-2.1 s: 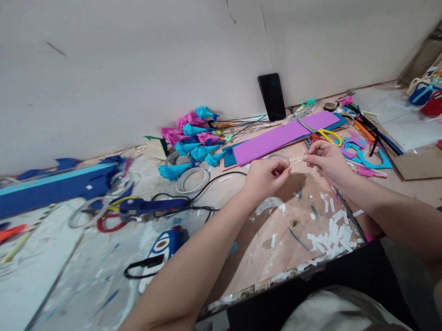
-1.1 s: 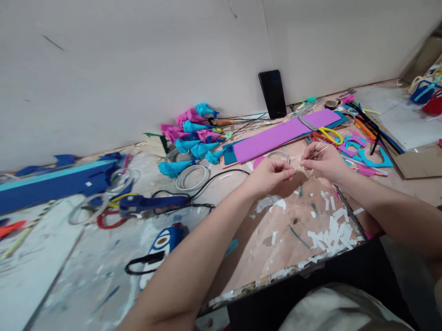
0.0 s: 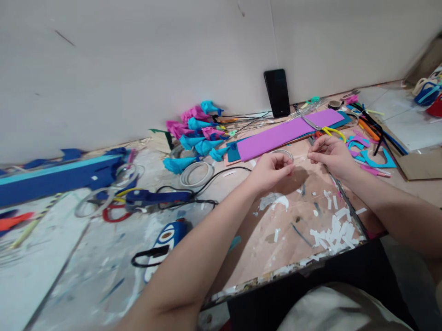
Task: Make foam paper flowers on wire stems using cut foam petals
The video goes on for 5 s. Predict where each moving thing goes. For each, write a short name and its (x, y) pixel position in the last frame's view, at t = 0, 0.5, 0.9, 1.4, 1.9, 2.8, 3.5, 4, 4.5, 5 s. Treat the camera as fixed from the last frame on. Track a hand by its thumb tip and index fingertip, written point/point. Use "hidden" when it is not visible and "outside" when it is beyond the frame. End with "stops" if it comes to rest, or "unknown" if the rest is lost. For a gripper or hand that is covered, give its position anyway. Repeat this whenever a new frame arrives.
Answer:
left hand: (299, 168)/(292, 171) (292, 165)/(289, 173) (294, 167)/(292, 170) (306, 172)/(299, 177) (303, 177)/(297, 179) (299, 170)/(294, 178) (292, 165)/(290, 170) (293, 164)/(286, 171) stops
right hand: (305, 157)/(314, 151) (307, 156)/(315, 151) (305, 157)/(315, 151) (298, 169)/(306, 158) (308, 166)/(309, 156) (305, 160)/(315, 157) (306, 153)/(305, 156) (306, 152)/(308, 156) (306, 159)/(306, 162) (307, 158)/(305, 161)

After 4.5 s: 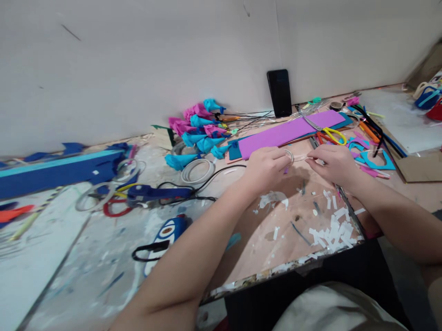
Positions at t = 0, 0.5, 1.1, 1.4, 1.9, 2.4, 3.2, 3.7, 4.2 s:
thin wire stem: (305, 158) (305, 159) (307, 155) (308, 154) (309, 153) (329, 138) (361, 114) (377, 109) (321, 161)
scissors with yellow and red handles: (327, 134) (327, 134) (327, 134) (327, 134) (327, 134) (327, 134) (347, 126) (354, 83) hidden
left hand: (290, 162)/(286, 167) (291, 164)/(286, 171) (291, 160)/(288, 162) (287, 161)/(286, 160) (282, 156)/(287, 160) (284, 153)/(284, 148) (335, 137)/(338, 138) (310, 113)/(313, 109) unknown
right hand: (307, 159)/(306, 162) (308, 158)/(305, 161) (311, 153)/(307, 156) (313, 152)/(310, 155) (315, 152)/(310, 156) unknown

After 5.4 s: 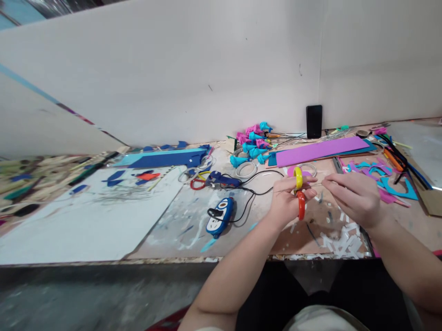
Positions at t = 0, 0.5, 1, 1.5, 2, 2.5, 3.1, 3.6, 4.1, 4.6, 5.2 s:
thin wire stem: (319, 183) (319, 187) (321, 187) (319, 186) (313, 188) (310, 201) (309, 200) (309, 196) stops
scissors with yellow and red handles: (300, 192) (297, 193) (293, 198) (291, 196) (292, 199) (298, 212) (292, 210) (276, 210) (267, 218) (275, 214) (270, 213)
left hand: (320, 191)/(318, 183) (320, 198)/(320, 187) (328, 202)/(323, 190) (314, 195)/(314, 193) (305, 194)/(304, 194) (311, 208)/(308, 205) (300, 197)/(300, 203) (297, 189)/(296, 201) (303, 206)/(302, 200) (306, 202)/(305, 202) (304, 195)/(302, 202)
right hand: (329, 187)/(319, 188) (332, 193)/(323, 192) (334, 193)/(325, 190) (329, 189)/(320, 188) (322, 189)/(320, 191) (327, 196)/(329, 203) (335, 200)/(318, 211) (336, 211)/(325, 216) (326, 193)/(332, 188) (324, 196)/(325, 193) (322, 193)/(318, 195)

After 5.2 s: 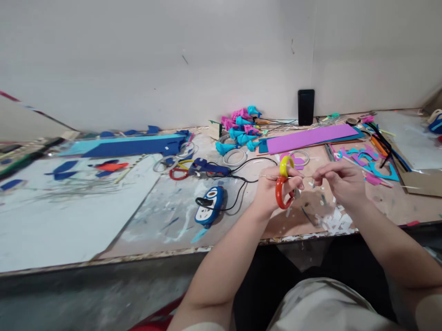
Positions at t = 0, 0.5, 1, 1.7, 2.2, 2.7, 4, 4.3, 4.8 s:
thin wire stem: (305, 177) (311, 179) (311, 178) (309, 178) (309, 179) (309, 193) (309, 183) stops
scissors with yellow and red handles: (285, 182) (291, 185) (290, 184) (288, 182) (289, 183) (296, 194) (290, 185) stops
left hand: (303, 177)/(300, 184) (311, 183)/(308, 187) (310, 184)/(307, 184) (309, 186)/(306, 181) (309, 186)/(306, 183) (315, 201)/(313, 195) (311, 187)/(306, 186) (310, 187)/(305, 187) (308, 194)/(308, 184)
right hand: (321, 173)/(316, 176) (330, 187)/(331, 189) (327, 182)/(323, 186) (326, 189)/(317, 192) (325, 186)/(316, 186) (322, 196)/(330, 198) (329, 188)/(330, 191) (333, 189)/(331, 187) (339, 182)/(334, 185)

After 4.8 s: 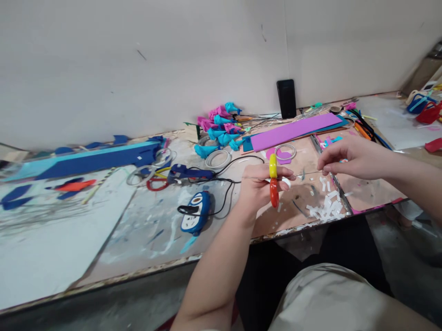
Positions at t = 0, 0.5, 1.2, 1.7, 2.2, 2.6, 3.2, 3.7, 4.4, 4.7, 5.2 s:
scissors with yellow and red handles: (274, 179) (272, 177) (269, 174) (269, 175) (269, 174) (269, 175) (269, 179) (268, 176) (265, 174) stops
left hand: (292, 186)/(292, 176) (288, 179)/(287, 174) (285, 173)/(284, 172) (286, 173)/(284, 172) (287, 174)/(285, 173) (290, 174)/(286, 175) (290, 181)/(288, 180) (287, 175)/(284, 177) (284, 172)/(282, 176) (281, 171)/(280, 175) (280, 170)/(279, 174)
right hand: (323, 170)/(319, 173) (323, 171)/(321, 175) (325, 171)/(313, 174) (323, 173)/(314, 176) (316, 174)/(308, 175) (310, 170)/(310, 174) (312, 183)/(318, 181) (325, 175)/(320, 178) (322, 175)/(322, 176) (329, 175)/(326, 174) (324, 179)/(322, 179)

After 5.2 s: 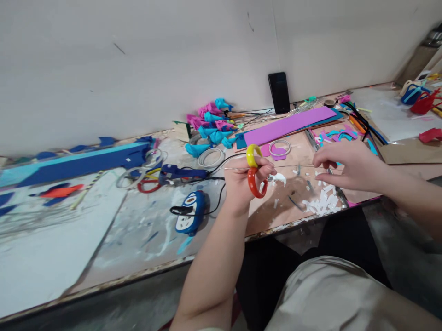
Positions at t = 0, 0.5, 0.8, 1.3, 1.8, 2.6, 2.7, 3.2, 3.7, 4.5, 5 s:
thin wire stem: (282, 166) (280, 166) (282, 170) (279, 170) (281, 172) (282, 168) (284, 168) (298, 156) (394, 145) (361, 148) (300, 147)
scissors with yellow and red handles: (256, 170) (255, 169) (257, 171) (255, 171) (256, 170) (258, 171) (259, 170) (262, 163) (312, 134) (312, 118) (310, 115)
left hand: (272, 166)/(272, 170) (270, 163)/(270, 169) (275, 168)/(273, 172) (270, 166)/(270, 174) (268, 166)/(268, 172) (272, 168)/(272, 171) (274, 168)/(273, 171) (278, 154)/(265, 151) (323, 138)/(319, 138) (320, 118)/(318, 118) (292, 154)/(296, 147)
right hand: (318, 173)/(315, 173) (321, 165)/(317, 172) (318, 180)/(318, 178) (319, 180)/(315, 175) (326, 190)/(316, 181) (328, 173)/(307, 179) (327, 172)/(307, 177) (353, 161)/(329, 164) outside/(422, 144) (396, 149)/(380, 150) (326, 149)/(314, 150)

